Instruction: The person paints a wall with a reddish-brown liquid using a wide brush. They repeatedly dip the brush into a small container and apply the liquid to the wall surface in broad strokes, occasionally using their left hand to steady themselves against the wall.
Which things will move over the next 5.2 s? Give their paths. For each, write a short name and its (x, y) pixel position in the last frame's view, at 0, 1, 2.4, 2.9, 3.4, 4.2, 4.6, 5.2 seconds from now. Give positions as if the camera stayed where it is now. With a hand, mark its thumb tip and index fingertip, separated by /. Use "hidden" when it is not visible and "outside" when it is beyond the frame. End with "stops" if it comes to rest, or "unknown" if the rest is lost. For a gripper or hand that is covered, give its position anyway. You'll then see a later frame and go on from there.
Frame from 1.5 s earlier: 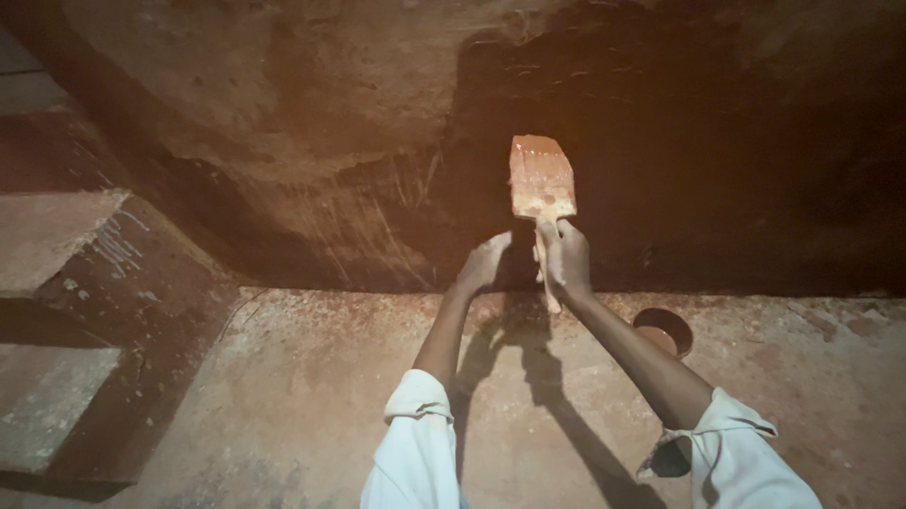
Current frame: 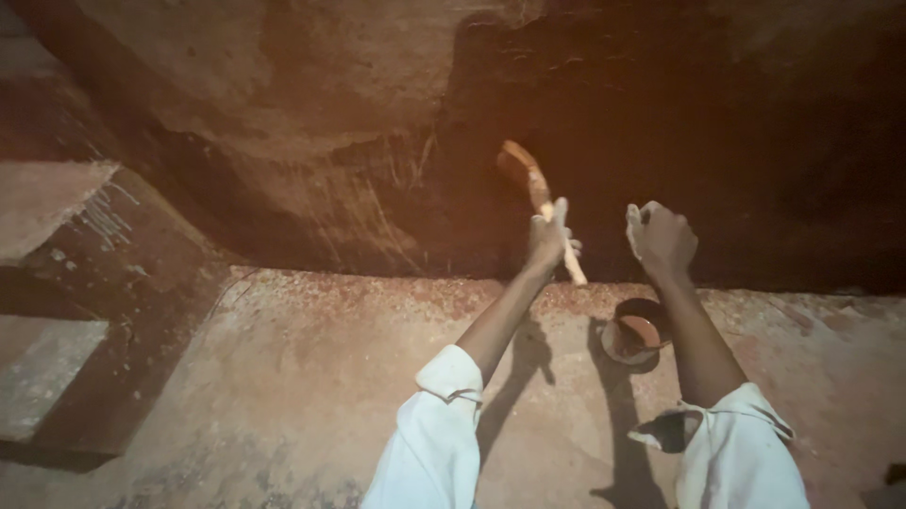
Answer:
wide paint brush with wooden handle: (541, 199) (495, 178) (539, 192) (545, 212) (550, 174) (568, 126) (568, 226) (592, 119)
left hand: (564, 199)/(566, 223) (508, 189)/(503, 197) (547, 211)/(531, 212) (548, 214)/(556, 225) (551, 189)/(548, 199) (565, 144)/(564, 158) (571, 229)/(574, 242) (586, 141)/(583, 153)
right hand: (632, 209)/(642, 223) (612, 207)/(626, 209) (592, 232)/(611, 232) (597, 225)/(619, 232) (600, 221)/(625, 228) (618, 220)/(641, 223) stops

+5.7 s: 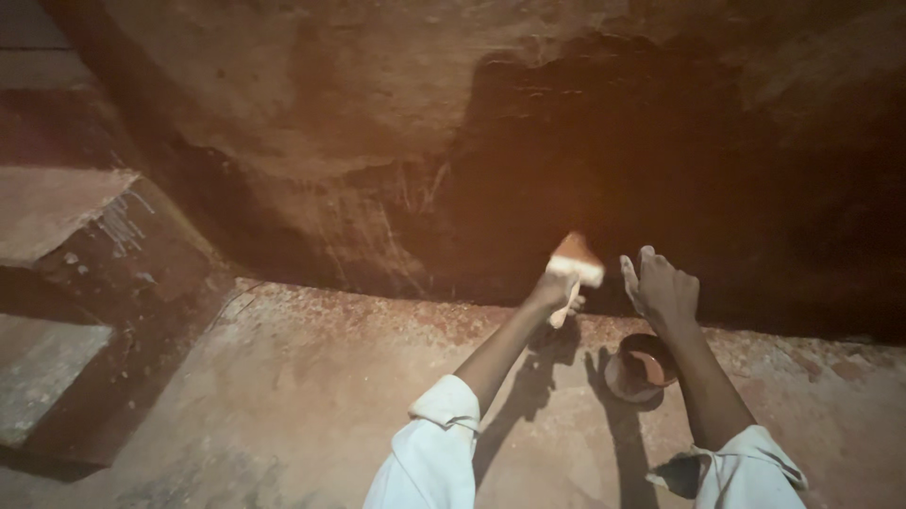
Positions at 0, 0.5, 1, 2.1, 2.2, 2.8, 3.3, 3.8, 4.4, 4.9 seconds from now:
wide paint brush with wooden handle: (573, 271) (537, 176) (531, 212) (686, 254) (676, 257) (536, 248) (686, 230) (630, 300) (656, 167) (577, 279)
left hand: (580, 270)/(587, 283) (540, 181)/(550, 201) (534, 218)/(541, 240) (582, 266)/(570, 223) (556, 246)/(533, 202) (500, 229)/(469, 197) (508, 232)/(479, 201) (524, 239)/(497, 202) stops
right hand: (624, 260)/(647, 269) (612, 261)/(634, 262) (611, 270)/(632, 279) (662, 257)/(657, 264) (657, 258)/(654, 265) (533, 261)/(532, 270) (670, 241)/(657, 243) (630, 309)/(642, 320) (636, 198)/(652, 199) (571, 286)/(566, 284)

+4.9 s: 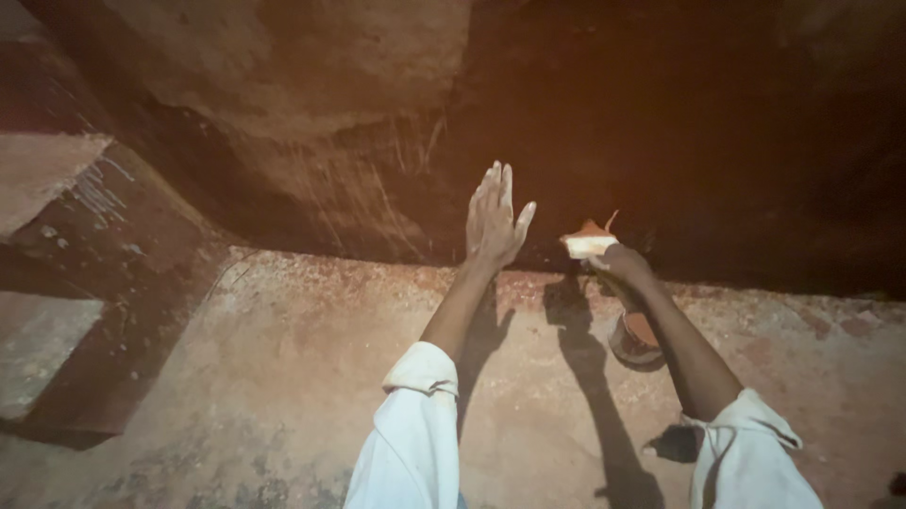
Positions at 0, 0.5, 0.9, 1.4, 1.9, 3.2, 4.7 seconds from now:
wide paint brush with wooden handle: (590, 246) (619, 136) (578, 217) (573, 167) (551, 220) (718, 319) (682, 314)
left hand: (532, 204)/(502, 165) (533, 206)/(506, 166) (531, 194)/(504, 156) (519, 204)/(496, 170) (510, 201)/(486, 168) (490, 289)/(471, 286) (479, 289)/(465, 280)
right hand: (584, 253)/(579, 251) (596, 157)/(606, 171) (563, 227)/(563, 236) (564, 179)/(556, 191) (545, 233)/(538, 238) (730, 327)/(751, 336) (700, 320)/(710, 305)

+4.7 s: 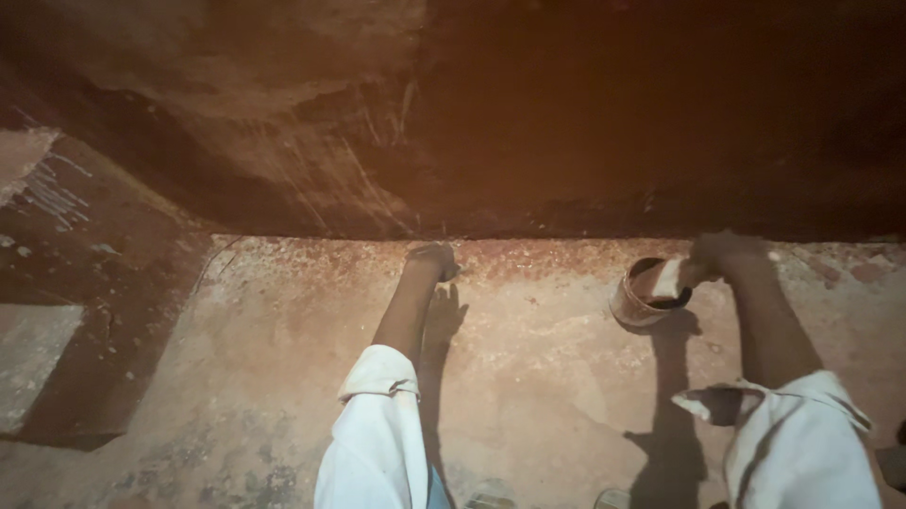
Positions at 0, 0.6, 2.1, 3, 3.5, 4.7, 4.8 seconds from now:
wide paint brush with wooden handle: (670, 279) (716, 290) (718, 272) (728, 301) (723, 290) (576, 205) (558, 195)
left hand: (458, 268)/(444, 259) (463, 270)/(445, 261) (460, 267)/(447, 260) (467, 267)/(445, 261) (462, 266)/(449, 258) (486, 156)/(466, 122) (476, 156)/(454, 121)
right hand: (688, 284)/(698, 266) (747, 296)/(747, 286) (755, 285)/(764, 289) (759, 298)/(771, 304) (753, 292)/(764, 300) (584, 235)/(594, 242) (569, 225)/(575, 235)

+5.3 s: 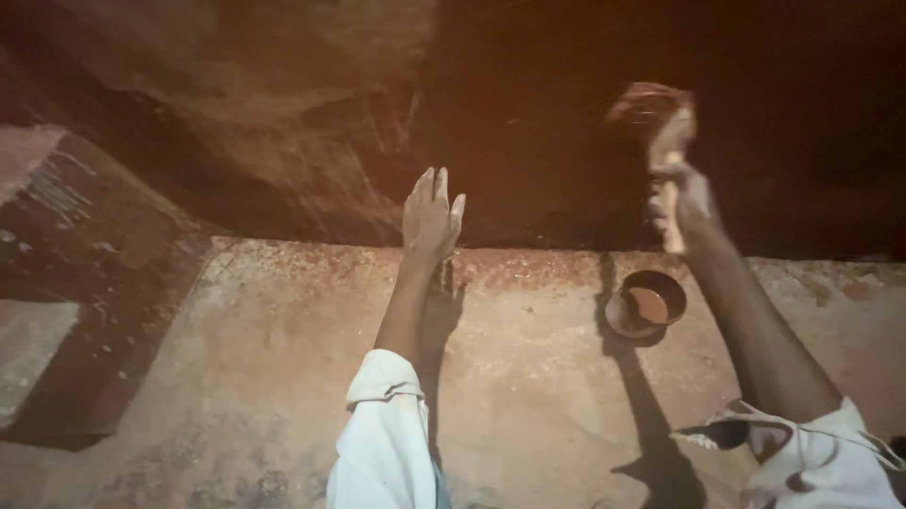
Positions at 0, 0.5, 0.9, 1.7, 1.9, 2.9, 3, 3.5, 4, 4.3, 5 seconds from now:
wide paint brush with wooden handle: (671, 147) (683, 175) (699, 189) (532, 170) (539, 171) (566, 230) (559, 246) (560, 169) (550, 155) (532, 222) (649, 120)
left hand: (461, 196)/(439, 168) (487, 192)/(461, 151) (490, 195)/(461, 151) (481, 192)/(452, 150) (480, 192)/(451, 149) (502, 192)/(477, 147) (503, 193)/(479, 149) (500, 198)/(477, 157) (494, 194)/(474, 154) stops
right hand: (659, 176)/(657, 179) (660, 200)/(655, 205) (665, 191)/(653, 200) (522, 184)/(522, 206) (528, 186)/(532, 213) (559, 240)/(545, 233) (544, 247)/(534, 247) (541, 195)/(546, 203) (535, 194)/(549, 189) (526, 227)/(514, 218) (624, 167)/(651, 153)

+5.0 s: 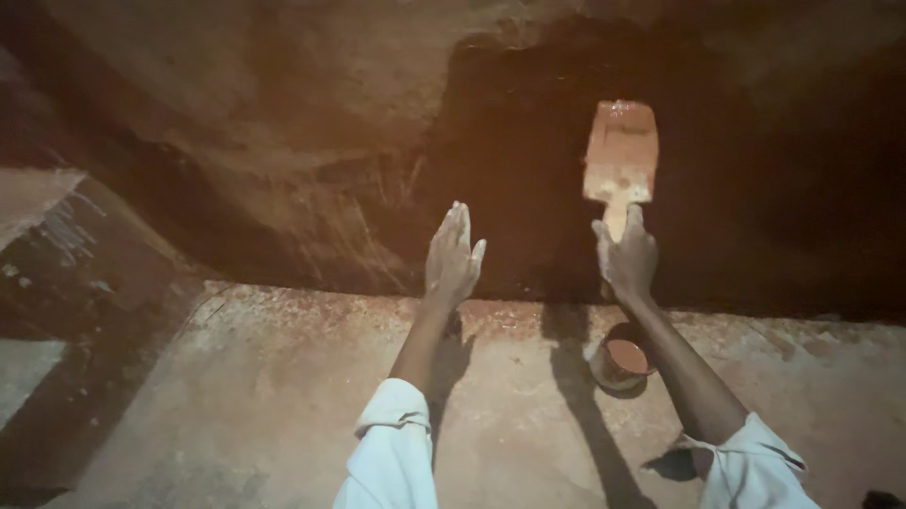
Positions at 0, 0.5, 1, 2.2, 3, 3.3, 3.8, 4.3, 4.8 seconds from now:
wide paint brush with wooden handle: (619, 184) (585, 275) (687, 161) (748, 184) (639, 298) (599, 227) (581, 206) (561, 266) (561, 201)
left hand: (482, 240)/(460, 206) (499, 235)/(476, 198) (494, 242)/(470, 208) (490, 247)/(469, 216) (498, 244)/(478, 206) (506, 248)/(485, 209) (512, 251)/(493, 210) (508, 260)/(492, 222) (506, 263)/(492, 222)
right hand: (598, 223)/(621, 211) (588, 281)/(591, 288) (664, 199)/(686, 195) (718, 218)/(737, 228) (652, 297)/(649, 306) (599, 241)/(599, 250) (562, 230)/(580, 232) (553, 265)/(544, 260) (553, 214)/(550, 227)

